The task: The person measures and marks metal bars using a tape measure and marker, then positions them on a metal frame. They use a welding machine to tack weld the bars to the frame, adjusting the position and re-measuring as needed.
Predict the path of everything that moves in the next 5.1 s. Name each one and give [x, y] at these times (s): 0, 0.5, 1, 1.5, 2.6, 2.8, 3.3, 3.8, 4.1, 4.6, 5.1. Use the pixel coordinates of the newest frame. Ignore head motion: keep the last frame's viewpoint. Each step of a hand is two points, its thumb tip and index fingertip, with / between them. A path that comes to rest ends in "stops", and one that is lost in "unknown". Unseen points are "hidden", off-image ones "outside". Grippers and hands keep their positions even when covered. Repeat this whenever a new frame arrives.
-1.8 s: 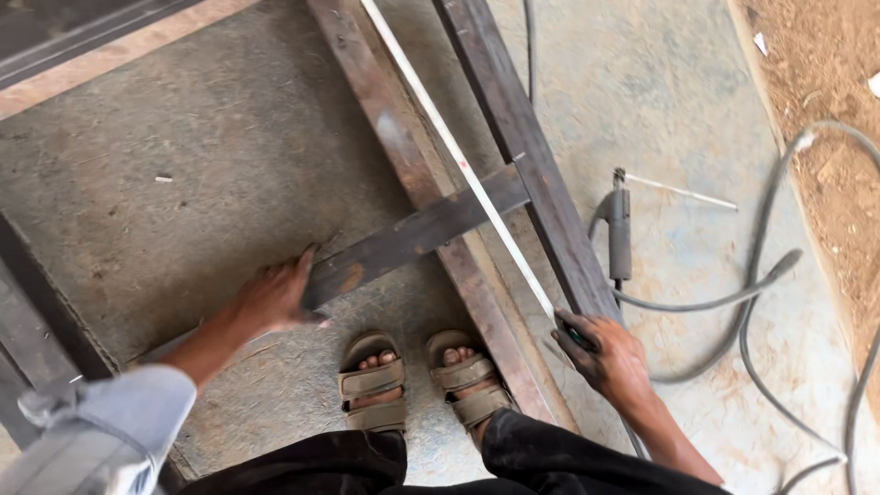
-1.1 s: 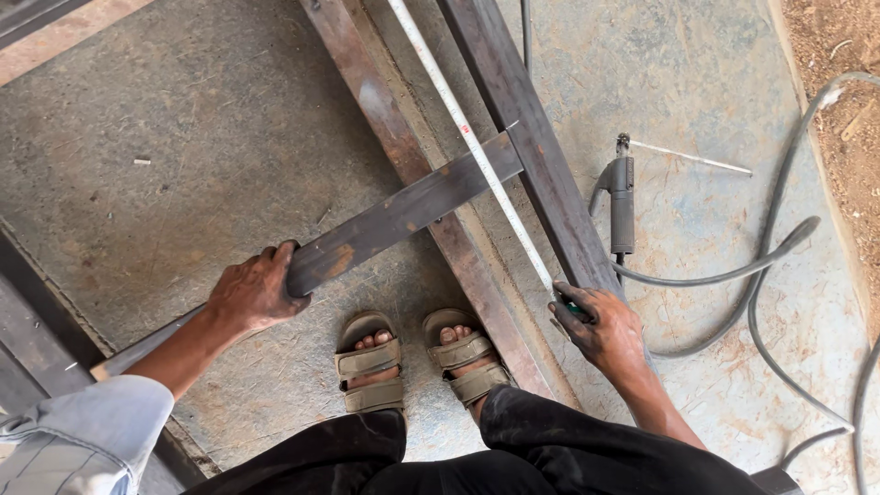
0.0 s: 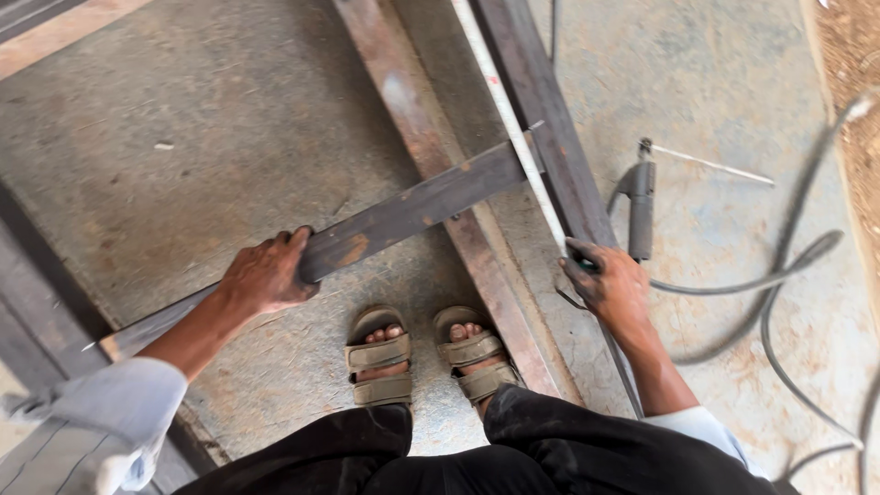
short rust-spotted steel bar: [334, 247] [330, 251] [329, 254] [330, 261] [331, 271] [331, 273] [333, 272] [334, 278] stops
tape measure: [582, 260] [581, 262] [583, 263] [585, 268] [589, 274] stops
left hand: [313, 300]/[306, 233] [308, 304]/[300, 243] [308, 307]/[299, 244] [305, 315]/[298, 250] [295, 328]/[291, 255] [292, 332]/[293, 256] [298, 331]/[294, 258] [298, 337]/[294, 260] stops

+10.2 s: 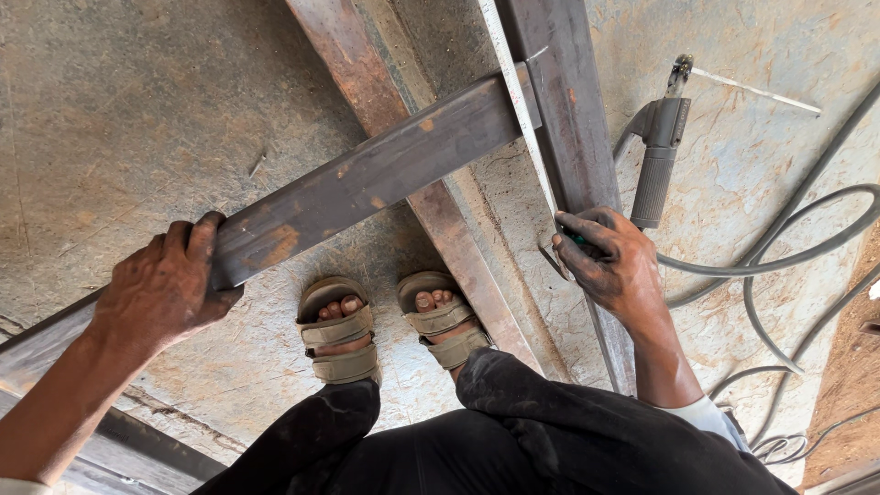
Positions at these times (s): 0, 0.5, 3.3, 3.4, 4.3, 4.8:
short rust-spotted steel bar: [265, 234] [265, 234] [267, 212] [264, 213] [290, 173] [296, 174]
tape measure: [577, 238] [578, 242] [518, 234] stops
left hand: [237, 308]/[208, 218] [235, 309]/[209, 218] [255, 271]/[233, 197] [255, 277]/[231, 199] [272, 239]/[244, 147] [276, 239]/[247, 148]
right hand: [556, 244]/[560, 217] [553, 248]/[560, 215] [561, 151]/[585, 84] [552, 153]/[577, 86] unknown

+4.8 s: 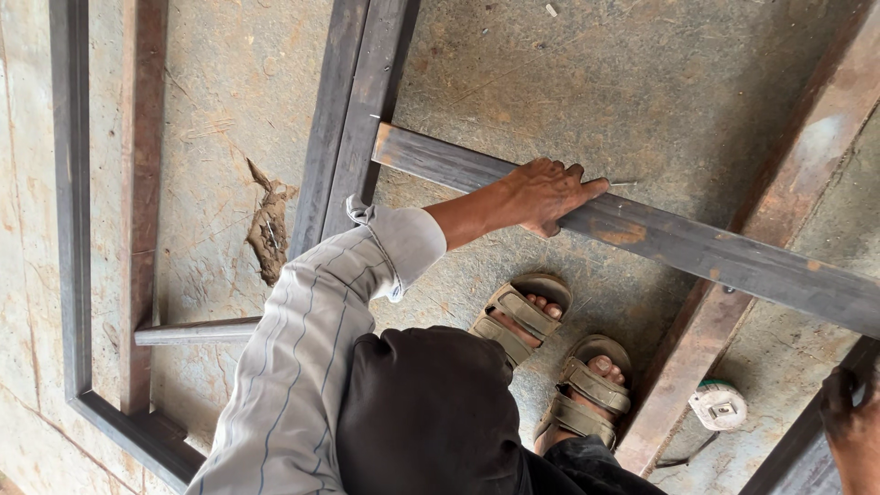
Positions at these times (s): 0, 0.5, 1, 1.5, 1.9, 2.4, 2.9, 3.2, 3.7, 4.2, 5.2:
short rust-spotted steel bar: [615, 221] [612, 218] [613, 218] [613, 219] [613, 222] [568, 218] [567, 217] [568, 217] [569, 217] [570, 218] [583, 214]
left hand: [549, 240]/[607, 183] [551, 239]/[610, 180] [550, 235]/[607, 178] [551, 235]/[605, 178] [550, 228]/[606, 180] [515, 242]/[558, 190] [513, 242]/[559, 189] [516, 243]/[562, 188] [514, 242]/[559, 189] [512, 240]/[560, 187] [526, 239]/[577, 179]
right hand: [838, 364]/[840, 361] [827, 363]/[838, 349] [822, 374]/[840, 354] [823, 378]/[847, 357] [846, 399]/[861, 366] [822, 384]/outside [819, 385]/[877, 347] [821, 384]/[878, 345] [818, 385]/[879, 346] [818, 387]/outside [742, 333]/[776, 294]

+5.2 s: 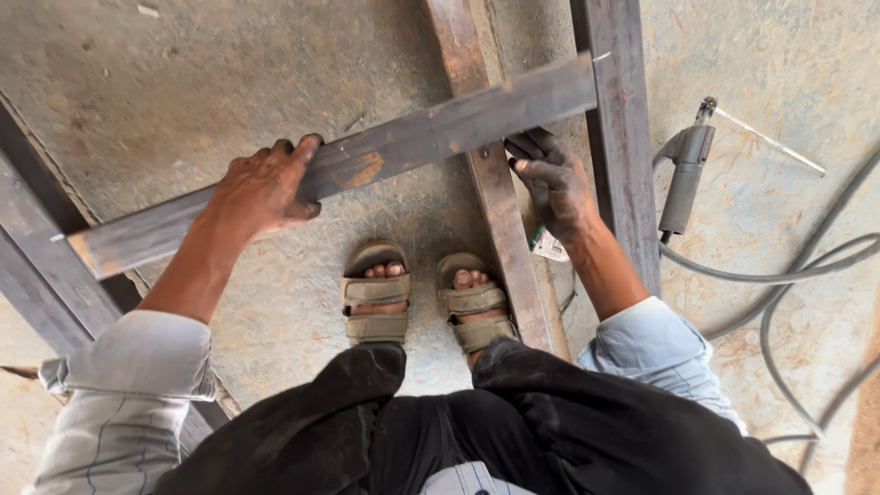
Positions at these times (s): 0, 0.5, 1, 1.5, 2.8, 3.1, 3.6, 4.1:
short rust-spotted steel bar: [344, 165] [331, 172] [375, 218] [357, 189] [362, 171] [351, 168] stops
left hand: [315, 223]/[312, 139] [319, 219]/[328, 188] [321, 235]/[365, 282] [313, 237]/[328, 246] [342, 234]/[309, 164] [329, 225]/[306, 157] stops
right hand: [520, 169]/[523, 120] [502, 140]/[520, 94] [450, 196]/[459, 138] [483, 146]/[493, 137] [497, 167]/[503, 139] [548, 127]/[533, 118] [552, 125]/[531, 121] [581, 110]/[553, 106]

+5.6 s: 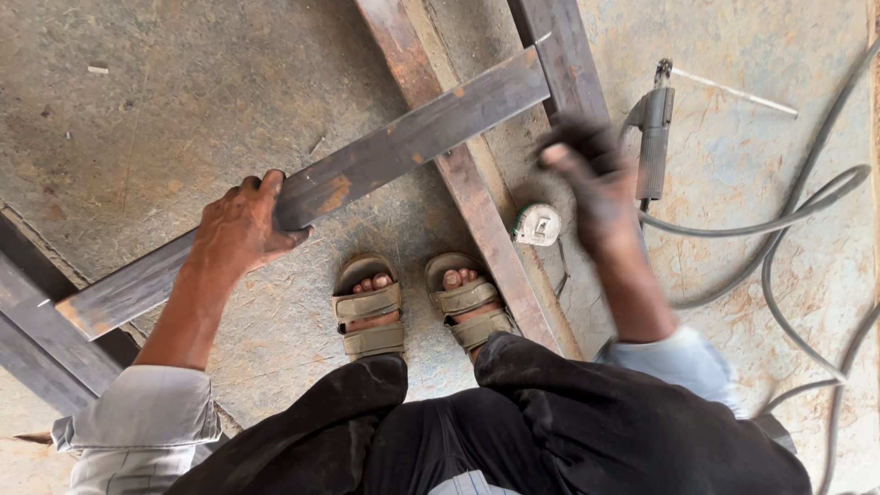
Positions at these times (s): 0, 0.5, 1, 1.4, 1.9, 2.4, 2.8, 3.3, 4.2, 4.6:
short rust-spotted steel bar: [319, 188] [346, 165] [333, 173] [315, 187] [314, 192] stops
welding electrode holder with rod: [655, 133] [655, 133] [655, 133] [651, 120] [758, 191] [778, 224] [697, 297] [665, 294] [699, 249] [675, 102]
left hand: [303, 248]/[279, 182] [319, 221]/[292, 149] [317, 224]/[295, 152] [309, 243]/[285, 179] [304, 248]/[281, 187] [301, 252]/[281, 189] [299, 251]/[281, 182] [305, 248]/[285, 187] [305, 253]/[285, 191] [308, 252]/[285, 182]

